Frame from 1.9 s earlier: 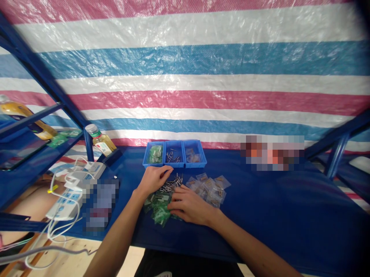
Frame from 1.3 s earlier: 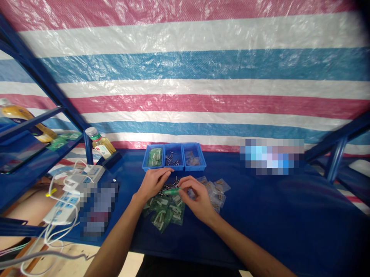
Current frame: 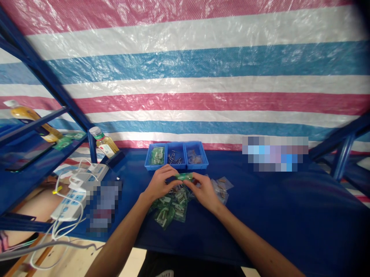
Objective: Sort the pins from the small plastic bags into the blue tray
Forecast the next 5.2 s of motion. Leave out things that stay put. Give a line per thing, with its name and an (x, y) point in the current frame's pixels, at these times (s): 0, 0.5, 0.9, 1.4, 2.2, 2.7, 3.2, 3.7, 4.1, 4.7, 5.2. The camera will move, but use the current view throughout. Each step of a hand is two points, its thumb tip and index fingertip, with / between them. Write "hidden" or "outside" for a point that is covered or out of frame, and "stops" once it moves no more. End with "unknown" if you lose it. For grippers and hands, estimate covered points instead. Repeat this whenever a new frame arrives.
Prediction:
left hand: (182, 182)/(180, 180) (181, 181)/(178, 181) (181, 180)/(175, 183) (180, 179)/(174, 184) (181, 180)/(176, 183) stops
right hand: (185, 181)/(185, 185) (186, 179)/(189, 184) (186, 180)/(188, 184) (187, 179)/(191, 184) (187, 177)/(191, 182) (186, 178)/(192, 184) (187, 177)/(190, 181) (186, 179)/(188, 180) (187, 178)/(191, 183) (186, 180)/(193, 186) (187, 178)/(190, 185)

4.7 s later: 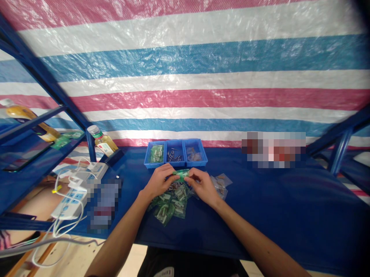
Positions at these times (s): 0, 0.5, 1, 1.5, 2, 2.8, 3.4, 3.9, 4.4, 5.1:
right hand: (185, 177)/(192, 183) (186, 175)/(189, 182) (186, 176)/(191, 184) (187, 175)/(190, 180) (185, 177)/(186, 178) (185, 176)/(185, 177) (187, 175)/(191, 180) (186, 177)/(189, 181) (184, 178)/(185, 178) (183, 179)/(186, 182)

